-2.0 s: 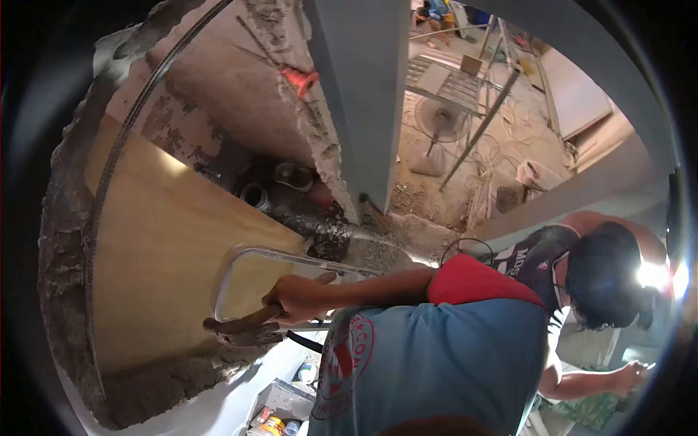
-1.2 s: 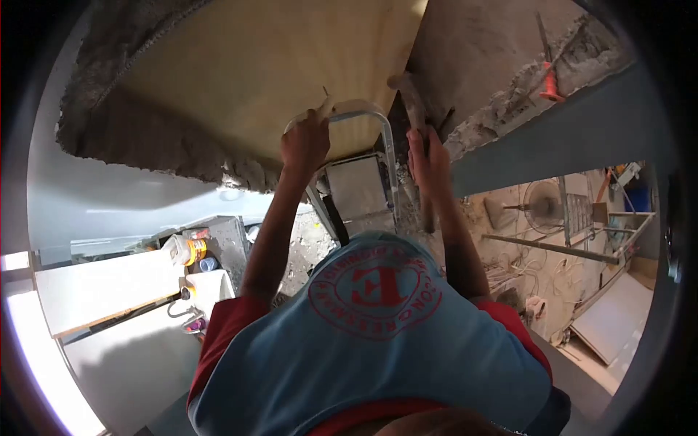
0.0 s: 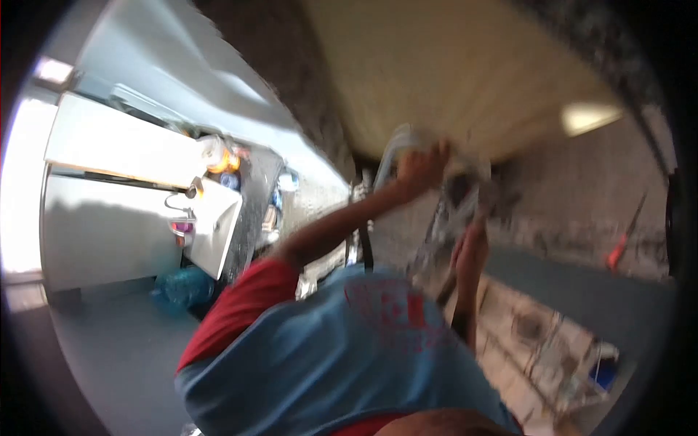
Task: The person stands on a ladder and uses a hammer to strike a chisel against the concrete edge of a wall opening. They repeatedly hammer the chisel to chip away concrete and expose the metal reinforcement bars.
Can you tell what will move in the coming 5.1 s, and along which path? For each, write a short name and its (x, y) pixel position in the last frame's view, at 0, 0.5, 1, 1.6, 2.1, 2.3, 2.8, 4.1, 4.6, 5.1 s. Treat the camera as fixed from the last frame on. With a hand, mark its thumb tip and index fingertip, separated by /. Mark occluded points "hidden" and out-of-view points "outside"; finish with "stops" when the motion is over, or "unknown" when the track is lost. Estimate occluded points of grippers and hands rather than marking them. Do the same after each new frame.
claw hammer with wooden handle: (480, 218) (600, 269) hidden hidden (637, 360) (653, 213) (661, 247) hidden (521, 242) (507, 230)
wooden stick with metal chisel point: (449, 150) hidden hidden hidden hidden hidden hidden hidden (528, 92) (286, 38)
right hand: (476, 224)/(463, 235) (582, 275)/(574, 232) unknown

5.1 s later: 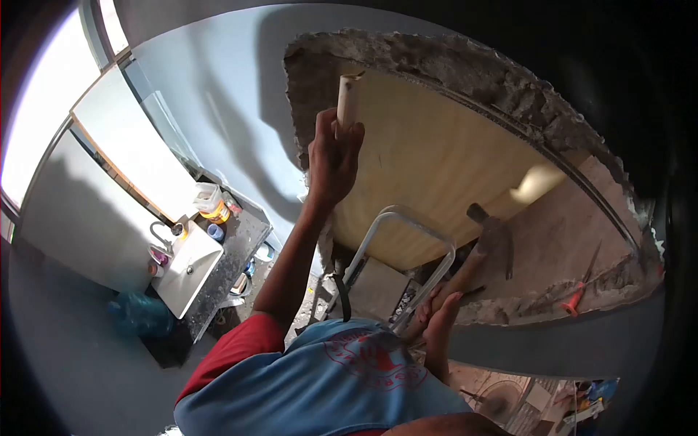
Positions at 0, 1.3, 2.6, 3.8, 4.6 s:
claw hammer with wooden handle: (469, 269) (502, 252) (456, 136) (485, 193) (485, 181)
wooden stick with metal chisel point: (347, 107) (408, 69) (420, 71) (421, 81) (409, 106)
left hand: (359, 123)/(349, 119) (411, 87)/(390, 90) (424, 90)/(400, 90) (426, 99)/(406, 99) (411, 125)/(389, 130)
right hand: (461, 291)/(435, 291) (455, 234)/(437, 189) (437, 154)/(432, 173) (463, 199)/(441, 194) (482, 193)/(447, 197)

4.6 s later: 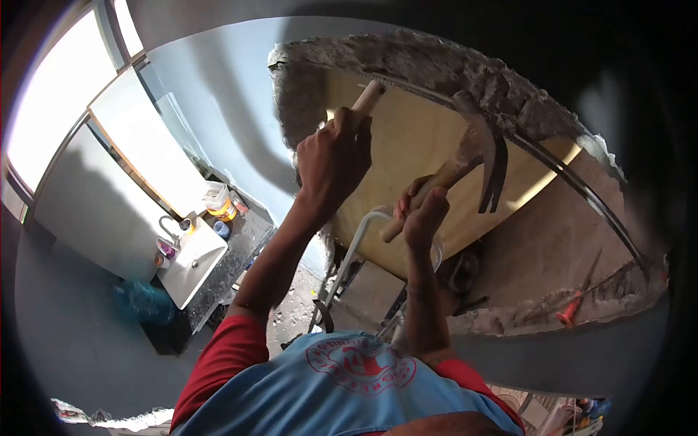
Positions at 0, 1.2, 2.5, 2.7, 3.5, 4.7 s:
claw hammer with wooden handle: (449, 172) (353, 138) (312, 133) (297, 117) (404, 160) (396, 124)
wooden stick with metal chisel point: (365, 101) (320, 62) (321, 71) (325, 71) (329, 66) (355, 78)
left hand: (367, 119)/(347, 125) (332, 91)/(322, 90) (330, 83)/(321, 95) (334, 83)/(323, 96) (339, 88)/(324, 99) (362, 89)/(340, 97)
right hand: (444, 183)/(412, 189) (346, 158)/(370, 156) (327, 142)/(363, 135) (313, 145)/(346, 134) (379, 177)/(388, 163) (376, 139)/(386, 152)

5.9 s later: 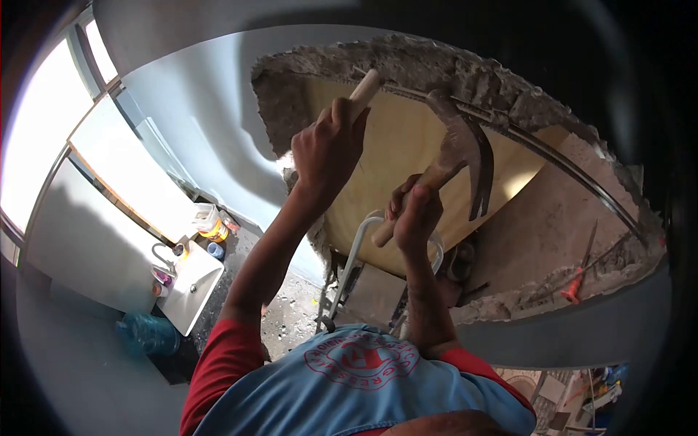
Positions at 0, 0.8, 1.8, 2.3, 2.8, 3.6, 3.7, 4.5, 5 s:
claw hammer with wooden handle: (440, 172) (407, 120) (430, 149) (426, 135) (433, 152) (313, 67) (312, 64) (339, 77) (345, 87)
wooden stick with metal chisel point: (362, 94) (355, 82) (365, 93) (371, 91) (315, 81) (317, 82) (316, 79) (318, 83) (333, 89)
left hand: (362, 108)/(343, 113) (360, 102)/(345, 101) (372, 109)/(353, 113) (376, 104)/(357, 115) (332, 96)/(320, 109) (327, 84)/(318, 100) (324, 83)/(317, 101) (327, 86)/(318, 107) (339, 90)/(332, 112)
right hand: (423, 184)/(407, 185) (388, 139)/(391, 154) (405, 157)/(393, 172) (398, 149)/(390, 166) (419, 155)/(410, 170) (331, 94)/(343, 68) (311, 93)/(324, 65) (354, 87)/(363, 68) (358, 100)/(372, 76)

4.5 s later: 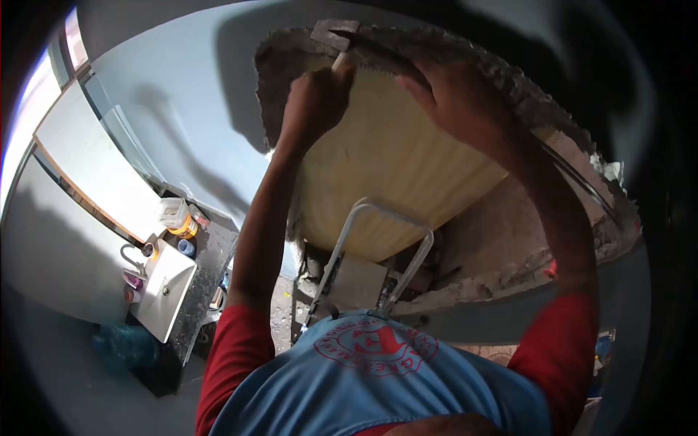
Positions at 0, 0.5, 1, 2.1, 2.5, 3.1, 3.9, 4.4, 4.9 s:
claw hammer with wooden handle: (387, 60) (384, 71) (481, 32) (393, 49) (457, 30) (420, 50) (390, 69) (490, 43) (432, 53)
wooden stick with metal chisel point: (340, 63) (350, 71) (328, 51) (344, 58) (338, 54) (346, 55) (347, 68) (342, 60) (346, 56)
left hand: (353, 67)/(334, 88) (360, 73)/(344, 95) (334, 61)/(318, 73) (351, 68)/(333, 77) (345, 64)/(327, 75) (355, 67)/(336, 77) (362, 75)/(341, 85) (346, 66)/(340, 86) (353, 69)/(335, 78)
right hand: (404, 72)/(411, 55) (400, 85)/(410, 64) (467, 41)/(483, 23) (404, 77)/(419, 66) (439, 45)/(456, 33) (417, 76)/(426, 58) (410, 84)/(423, 74) (478, 71)/(483, 61) (424, 77)/(433, 68)

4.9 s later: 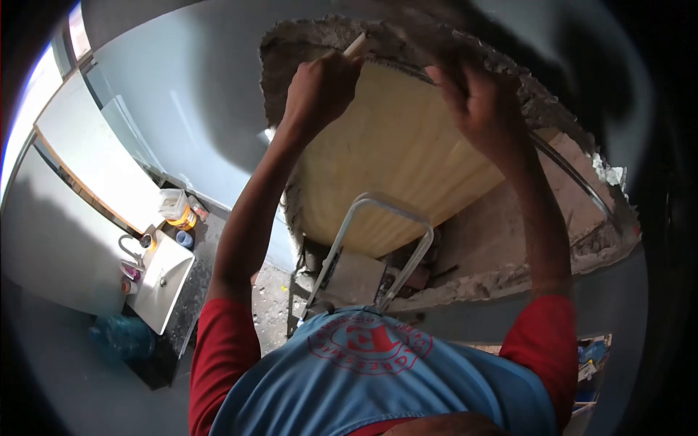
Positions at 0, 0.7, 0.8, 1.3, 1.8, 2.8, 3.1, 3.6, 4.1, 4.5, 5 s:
claw hammer with wooden handle: (442, 49) (472, 57) (467, 65) (444, 97) (506, 123) (487, 139) (471, 137) (460, 102) (508, 148) (471, 115) (510, 112)
wooden stick with metal chisel point: (353, 49) (357, 50) (365, 49) (382, 58) (378, 60) (360, 47) (371, 51) (378, 54) (386, 59) stops
left hand: (360, 62)/(341, 70) (364, 61)/(343, 73) (371, 59)/(350, 71) (392, 77)/(370, 85) (387, 75)/(366, 87) (364, 56)/(345, 76) (378, 60)/(359, 72) (385, 66)/(361, 77) (393, 73)/(372, 84) (393, 75)/(371, 86) (390, 69)/(369, 80)
right hand: (433, 72)/(442, 63) (464, 90)/(474, 87) (463, 96)/(472, 92) (434, 121)/(444, 114) (455, 128)/(456, 132) (468, 163)/(469, 162) (450, 152)/(457, 148) (444, 128)/(453, 120) (461, 149)/(460, 137) (447, 131)/(455, 140) (469, 133)/(474, 131)

